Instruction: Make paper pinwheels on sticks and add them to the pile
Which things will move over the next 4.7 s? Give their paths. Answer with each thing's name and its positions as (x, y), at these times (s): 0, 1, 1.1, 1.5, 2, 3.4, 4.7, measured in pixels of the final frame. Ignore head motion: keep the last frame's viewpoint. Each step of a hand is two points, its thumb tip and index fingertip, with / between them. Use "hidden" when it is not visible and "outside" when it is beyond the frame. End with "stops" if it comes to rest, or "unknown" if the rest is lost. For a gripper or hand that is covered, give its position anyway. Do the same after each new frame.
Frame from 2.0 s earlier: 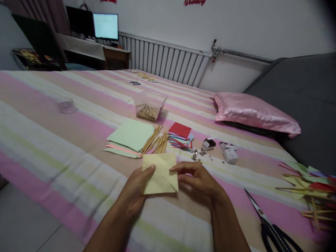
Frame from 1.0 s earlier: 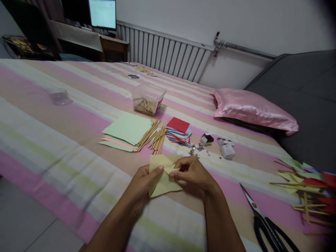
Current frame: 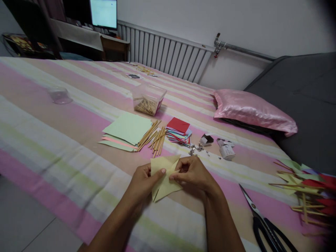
yellow pinwheel paper: (165, 176) (163, 172) (163, 172) (159, 169) (151, 162) (155, 160) (163, 174)
left hand: (172, 172)/(171, 169) (169, 169)/(168, 160) (169, 169)/(168, 160) (162, 163)/(162, 157) (151, 158)/(150, 151) (157, 161)/(157, 157) (169, 172)/(169, 165)
right hand: (169, 178)/(178, 177) (170, 160)/(170, 152) (171, 158)/(170, 150) (184, 149)/(182, 143) (166, 179)/(161, 168) (161, 161)/(170, 163) (168, 165)/(176, 139)

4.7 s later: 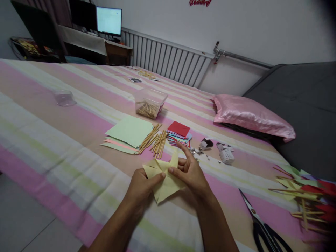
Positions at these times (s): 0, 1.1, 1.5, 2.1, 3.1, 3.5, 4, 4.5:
yellow pinwheel paper: (165, 176) (156, 165) (158, 164) (158, 164) (168, 178) (168, 182) (164, 176) (156, 168)
left hand: (170, 175)/(170, 168) (159, 164)/(159, 161) (161, 166)/(159, 160) (161, 165)/(158, 162) (168, 169)/(167, 172) (172, 179)/(168, 178) (169, 174)/(167, 170) (159, 164)/(159, 164)
right hand: (170, 168)/(177, 143) (163, 167)/(163, 170) (164, 166)/(167, 170) (162, 167)/(165, 170) (169, 171)/(174, 150) (168, 175)/(172, 149) (172, 164)/(177, 147) (171, 176)/(167, 169)

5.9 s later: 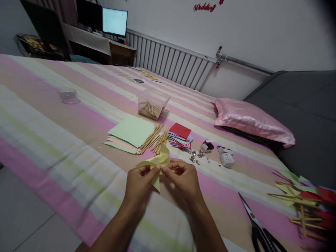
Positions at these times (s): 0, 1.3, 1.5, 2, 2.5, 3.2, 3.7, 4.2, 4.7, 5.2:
silver thumbtack: hidden hidden hidden (202, 158) (199, 163) (199, 164) (179, 168) (163, 166) stops
left hand: (163, 166)/(162, 168) (165, 167)/(162, 169) (165, 167)/(162, 167) (165, 167)/(162, 168) (165, 168)/(161, 168) (164, 167)/(161, 171) (164, 167)/(162, 171) (164, 166)/(160, 172) (165, 167)/(162, 175) (165, 167)/(161, 178)
right hand: (163, 167)/(163, 170) (214, 165)/(215, 158) (211, 165)/(207, 159) (203, 161)/(201, 156) (202, 162)/(199, 164) (203, 165)/(199, 165) (180, 167)/(179, 168) (167, 167)/(164, 168) stops

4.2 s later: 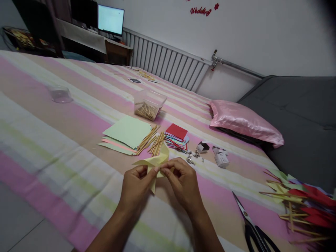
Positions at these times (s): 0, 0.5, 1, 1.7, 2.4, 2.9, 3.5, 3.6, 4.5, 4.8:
yellow pinwheel paper: (158, 165) (158, 164) (158, 165) (161, 166) (162, 170) (166, 170) (183, 177) (182, 175) stops
left hand: (160, 168)/(157, 174) (161, 168)/(159, 177) (162, 168)/(157, 180) (161, 171)/(162, 170) (161, 172)/(163, 167) (166, 178)/(169, 173) (156, 163)/(157, 158) (160, 164)/(160, 155) (163, 167)/(159, 154) (162, 167)/(158, 155)
right hand: (164, 169)/(160, 169) (163, 169)/(162, 170) (164, 170)/(161, 171) (162, 170)/(169, 151) (161, 172)/(156, 166) (165, 173)/(161, 171) (184, 179)/(182, 179) (182, 176)/(181, 176) (182, 175)/(181, 173) (182, 175)/(181, 173)

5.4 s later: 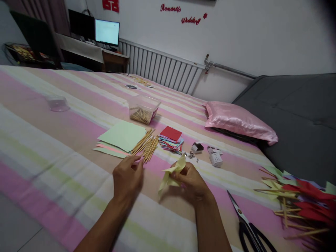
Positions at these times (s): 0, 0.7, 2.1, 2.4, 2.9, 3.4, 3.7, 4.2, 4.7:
yellow pinwheel paper: (172, 174) (163, 182) (165, 180) (166, 182) (161, 181) stops
wooden stick: (142, 157) (146, 173) (152, 167) (156, 173) (157, 174) stops
left hand: (143, 160)/(143, 158) (140, 164)/(136, 166) (150, 171)/(153, 171) (153, 178)/(157, 177) (151, 184)/(155, 180) (154, 181)/(154, 182) (153, 182)/(152, 185) stops
right hand: (171, 175)/(171, 173) (163, 186)/(163, 183) (167, 176)/(166, 177) (169, 176)/(169, 174) (166, 178)/(167, 176) (164, 178)/(165, 178) (165, 178)/(166, 178) (165, 179)/(166, 180) (164, 180)/(166, 182)

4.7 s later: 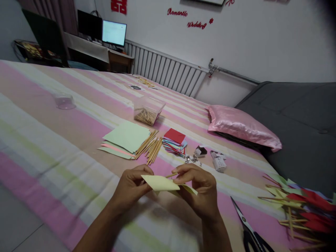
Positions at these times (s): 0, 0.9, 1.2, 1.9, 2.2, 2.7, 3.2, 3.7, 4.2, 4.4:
yellow pinwheel paper: (167, 183) (170, 187) (171, 188) (178, 169) (178, 167) (178, 167) (170, 157) (170, 157) (173, 158) (171, 156)
wooden stick: (167, 177) (167, 179) (165, 178) (162, 175) (161, 176) (162, 176) (155, 170) (158, 167) stops
left hand: (161, 185)/(158, 187) (159, 187)/(157, 190) (161, 188)/(162, 183) (160, 180)/(166, 177) (159, 178)/(165, 180) (160, 179)/(163, 185) (157, 172)/(158, 178) (157, 172)/(160, 175) stops
right hand: (173, 183)/(175, 185) (174, 187)/(176, 187) (175, 187)/(177, 188) (179, 170)/(183, 162) (180, 168)/(182, 162) (180, 167)/(183, 157) (187, 162)/(188, 162) (182, 163)/(187, 157) (190, 162)/(194, 154) (178, 168)/(183, 158)

